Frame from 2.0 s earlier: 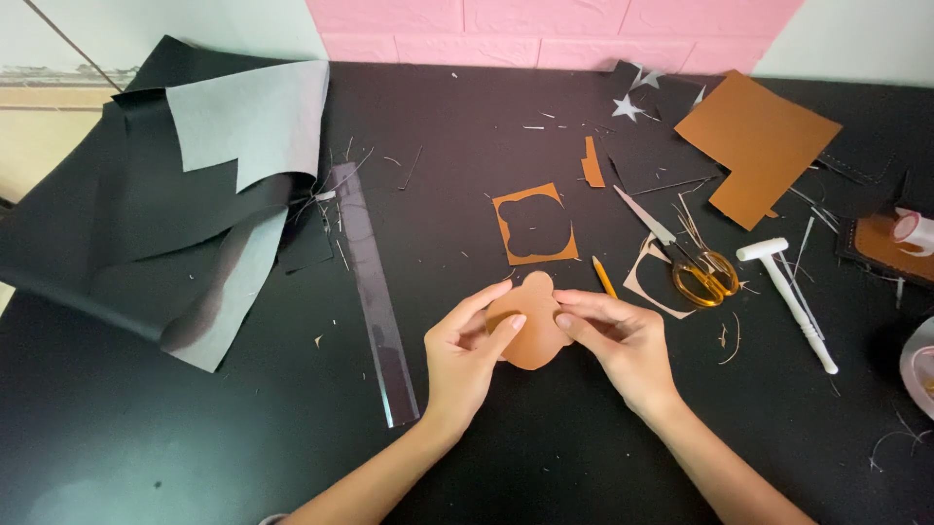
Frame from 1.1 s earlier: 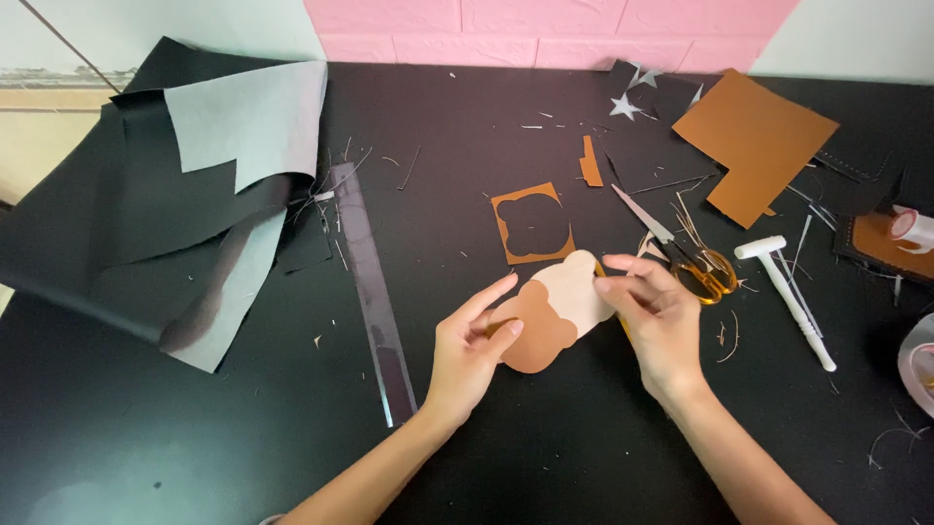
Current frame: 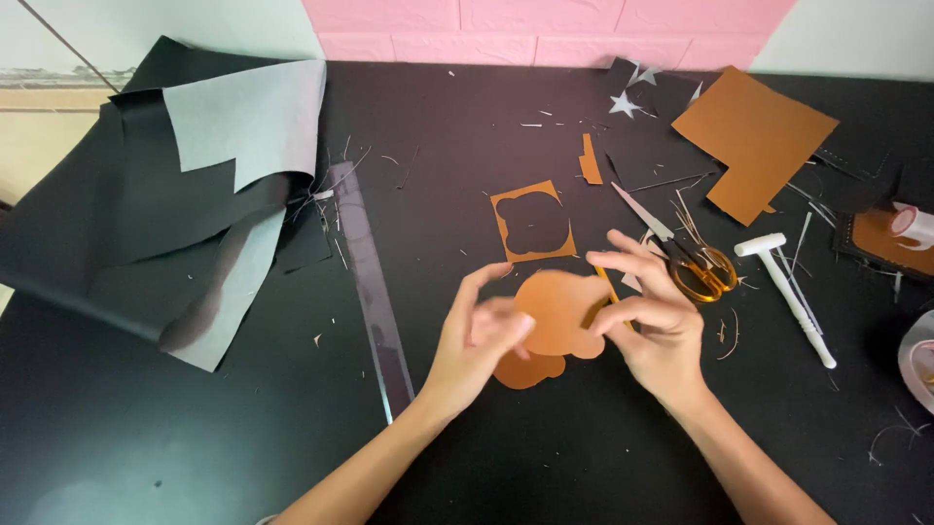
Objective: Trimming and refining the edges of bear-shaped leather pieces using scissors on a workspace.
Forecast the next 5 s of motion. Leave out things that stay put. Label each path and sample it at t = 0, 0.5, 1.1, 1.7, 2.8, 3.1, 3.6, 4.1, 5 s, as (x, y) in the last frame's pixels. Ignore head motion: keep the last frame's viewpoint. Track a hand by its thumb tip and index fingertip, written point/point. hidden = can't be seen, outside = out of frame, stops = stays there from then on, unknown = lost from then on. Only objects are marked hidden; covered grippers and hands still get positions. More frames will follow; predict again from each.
brown bear-shaped leather piece: (560, 312) (490, 298) (513, 287) (546, 294) (547, 315) (542, 322) (542, 322) (546, 327) (544, 330)
scissors with amber handles: (677, 248) (671, 251) (686, 214) (622, 327) (618, 339) (615, 343) (616, 342) (617, 345) (615, 350)
left hand: (526, 323)/(510, 269) (510, 309)/(508, 282) (540, 288)/(515, 261) (583, 306)/(555, 296) (566, 290)/(552, 315) (563, 297)/(568, 302) (564, 300)/(558, 314) (571, 303)/(540, 333) (568, 307)/(542, 333)
right hand: (581, 310)/(591, 333) (677, 275)/(685, 250) (691, 251)/(685, 244) (639, 400)/(593, 324) (650, 403)/(594, 333) (652, 409)/(598, 344) (650, 410)/(599, 342) (659, 417)/(593, 342) (673, 423)/(592, 350)

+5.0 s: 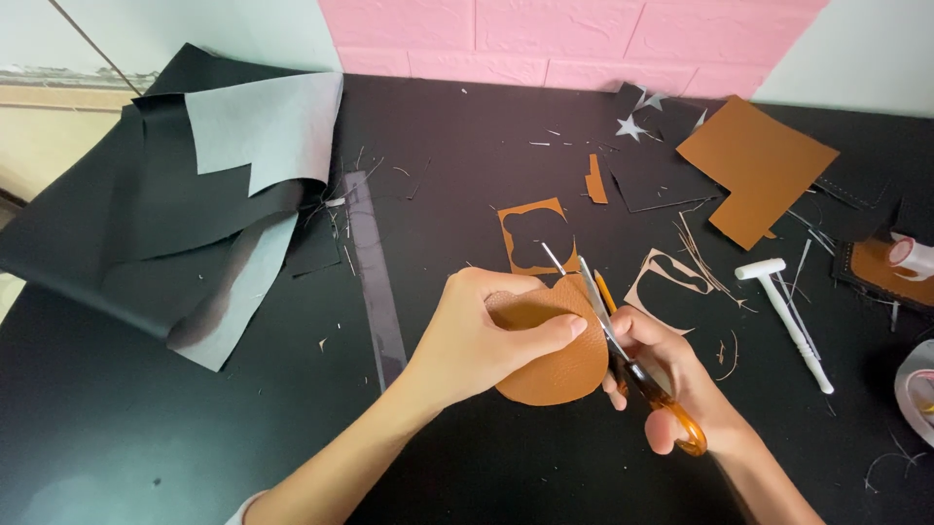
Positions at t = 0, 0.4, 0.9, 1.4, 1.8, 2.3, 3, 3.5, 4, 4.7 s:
brown bear-shaped leather piece: (553, 343) (551, 345) (553, 344) (549, 341) (556, 346) (571, 358) (582, 361) (570, 358) (558, 349) (542, 342)
scissors with amber handles: (623, 365) (621, 365) (621, 365) (619, 363) (622, 365) (621, 360) (615, 354) (611, 350) (617, 364) (611, 355)
left hand: (578, 321)/(552, 346) (576, 321)/(547, 349) (574, 320)/(566, 343) (576, 306)/(544, 336) (575, 310)/(511, 334) (583, 313)/(554, 335) (590, 313)/(518, 342) (582, 311)/(559, 332) (578, 308)/(562, 320) (570, 303)/(556, 310)
right hand: (679, 437)/(599, 365) (670, 440)/(595, 364) (667, 438)/(600, 364) (660, 438)/(602, 361) (665, 433)/(597, 368) (657, 437)/(590, 367) (634, 433)/(582, 346) (630, 432)/(599, 362) (628, 433)/(605, 367) (618, 426)/(599, 363)

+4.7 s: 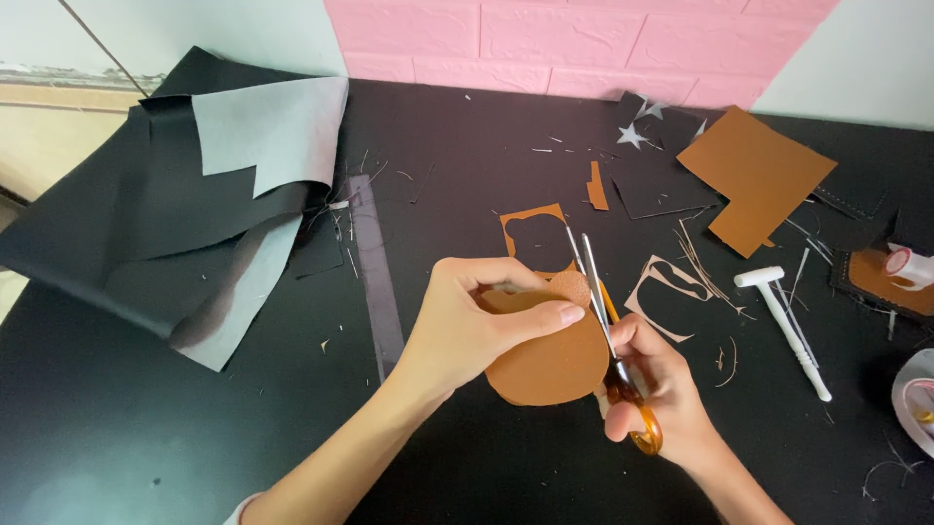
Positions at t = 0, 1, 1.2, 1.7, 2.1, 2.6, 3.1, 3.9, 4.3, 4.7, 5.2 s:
brown bear-shaped leather piece: (547, 344) (535, 346) (531, 333) (530, 309) (524, 300) (522, 313) (521, 316) (523, 299) (562, 286) (534, 207) (522, 208)
scissors with amber handles: (614, 359) (611, 361) (613, 359) (613, 356) (612, 354) (612, 359) (614, 364) (632, 329) (702, 248) (709, 251) (629, 310)
left hand: (575, 306)/(561, 313) (570, 311)/(563, 311) (570, 308)/(557, 299) (564, 304)/(537, 232) (558, 300)/(524, 211) (557, 312)/(532, 207) (556, 316)/(533, 214) (560, 304)/(517, 240) (602, 300)/(579, 193) (583, 237)/(522, 125) (577, 237)/(503, 119)
right hand: (621, 429)/(602, 367) (630, 438)/(607, 367) (626, 432)/(605, 369) (624, 428)/(611, 370) (618, 426)/(607, 364) (636, 439)/(611, 374) (635, 438)/(609, 370) (651, 403)/(608, 341) (624, 293)/(646, 263) (720, 323)/(647, 268) (662, 378)/(593, 347)

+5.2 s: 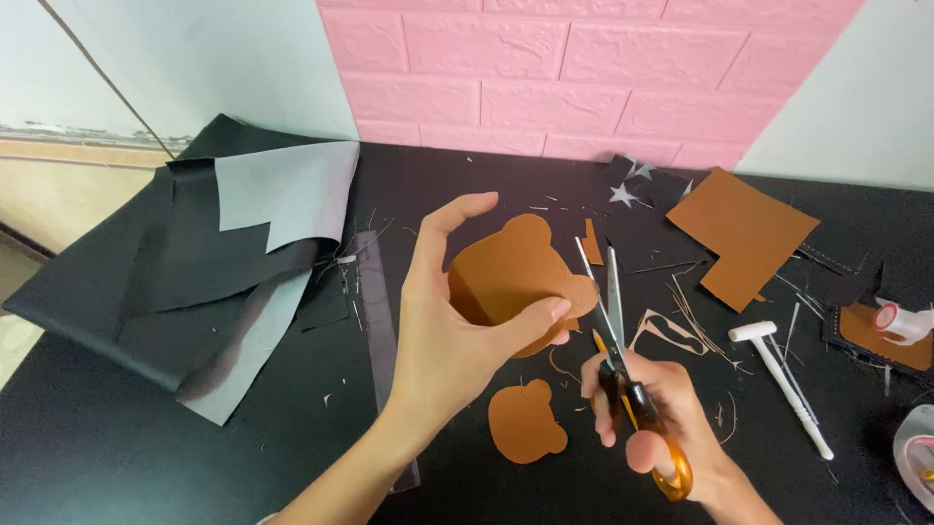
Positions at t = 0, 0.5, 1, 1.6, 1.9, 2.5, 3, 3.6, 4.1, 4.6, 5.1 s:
brown bear-shaped leather piece: (518, 283) (531, 296) (527, 295) (526, 296) (524, 293) (532, 301) (528, 297) (522, 281) (513, 277) (524, 280) (520, 282)
left hand: (567, 310)/(501, 204) (577, 321)/(520, 215) (570, 320)/(515, 212) (571, 322)/(515, 214) (573, 321)/(514, 213) (581, 328)/(528, 223) (573, 326)/(514, 215) (563, 321)/(499, 205) (554, 313)/(496, 203) (566, 324)/(507, 212) (565, 323)/(508, 213)
right hand: (651, 444)/(589, 407) (650, 447)/(600, 408) (633, 441)/(602, 408) (645, 450)/(600, 406) (648, 449)/(600, 409) (642, 448)/(603, 408) (633, 448)/(599, 405) (622, 453)/(607, 413) (625, 452)/(597, 413) (631, 459)/(591, 414) (632, 462)/(591, 409)

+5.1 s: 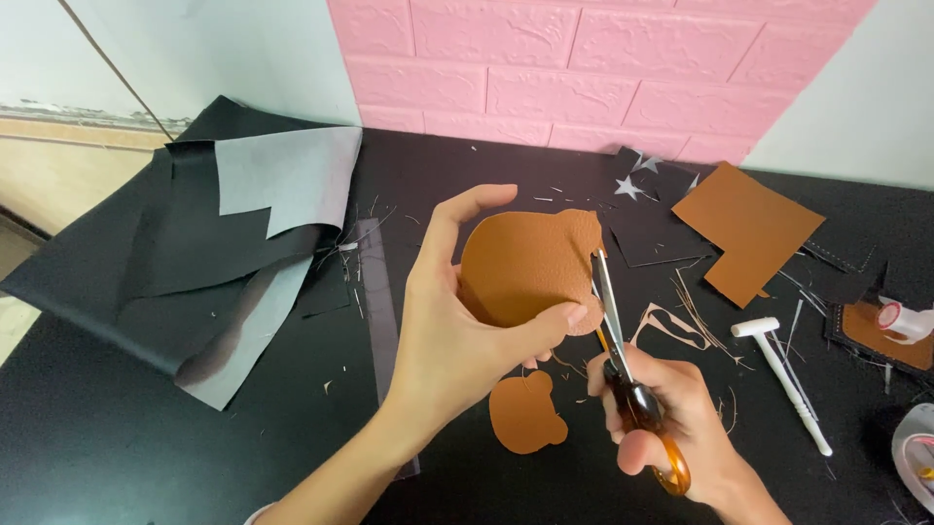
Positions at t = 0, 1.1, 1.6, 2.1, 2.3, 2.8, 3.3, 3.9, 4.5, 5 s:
brown bear-shaped leather piece: (525, 413) (525, 413) (525, 413) (525, 413) (537, 412) (524, 366) (506, 375) (507, 356) (520, 362) (533, 384)
brown bear-shaped leather piece: (530, 271) (540, 273) (557, 277) (584, 330) (580, 344) (580, 349) (552, 368) (547, 374) (561, 393) (569, 409)
scissors with amber handles: (623, 373) (648, 300) (663, 315) (670, 320) stops
yellow pencil: (603, 341) (603, 341) (603, 341) (603, 341) (603, 341) (658, 451) (694, 391) stops
left hand: (575, 314)/(519, 200) (528, 252)/(536, 235) (539, 259)/(539, 260) (562, 341)/(537, 310) (567, 455)/(525, 377) (506, 381)/(525, 365) (515, 357)/(523, 344) (530, 371)/(524, 331) (530, 383)/(540, 345) (548, 400)/(557, 363)
right hand: (638, 455)/(595, 401) (650, 326)/(657, 302) (688, 345)/(687, 304) (600, 350)/(596, 358) (600, 365)/(595, 368) (601, 370)/(601, 380) (576, 382)/(579, 384) (577, 381)/(586, 380) (590, 369)/(577, 339) (595, 383)/(588, 340)

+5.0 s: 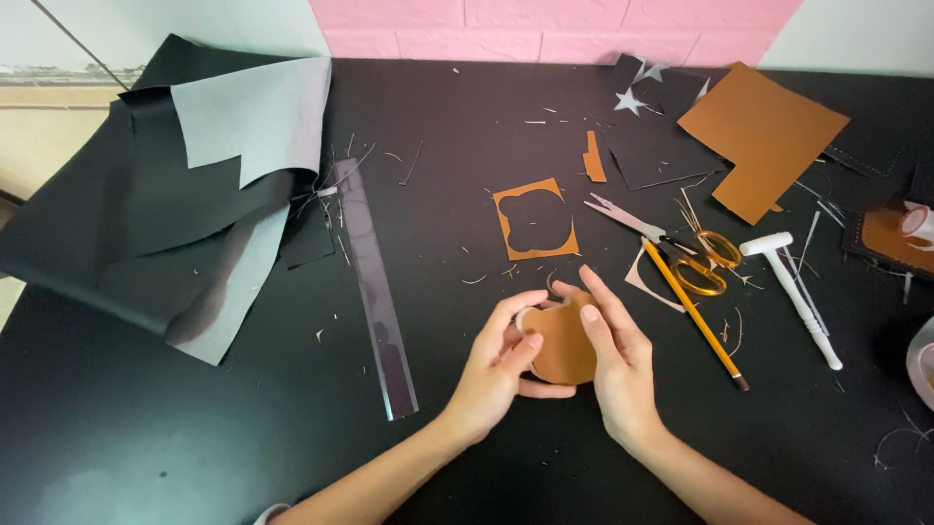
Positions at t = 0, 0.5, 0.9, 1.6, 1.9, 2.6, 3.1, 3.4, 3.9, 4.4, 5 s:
brown bear-shaped leather piece: (562, 341) (557, 346) (559, 349) (550, 346) (549, 350) (538, 338) stops
left hand: (538, 333)/(549, 295) (542, 347)/(547, 313) (550, 353)/(544, 315) (535, 345)/(537, 310) (528, 326)/(540, 310) (517, 327)/(525, 305) (514, 327)/(524, 303) (515, 325)/(527, 301) (517, 324)/(526, 305) (526, 324)/(521, 292) (520, 320)/(517, 294)
right hand: (588, 312)/(581, 269) (582, 314)/(560, 297) (587, 304)/(561, 307) (584, 314)/(541, 299) (587, 321)/(553, 310) (567, 318)/(555, 293) (561, 323)/(558, 294) (567, 329)/(566, 299) (556, 321)/(556, 299) stops

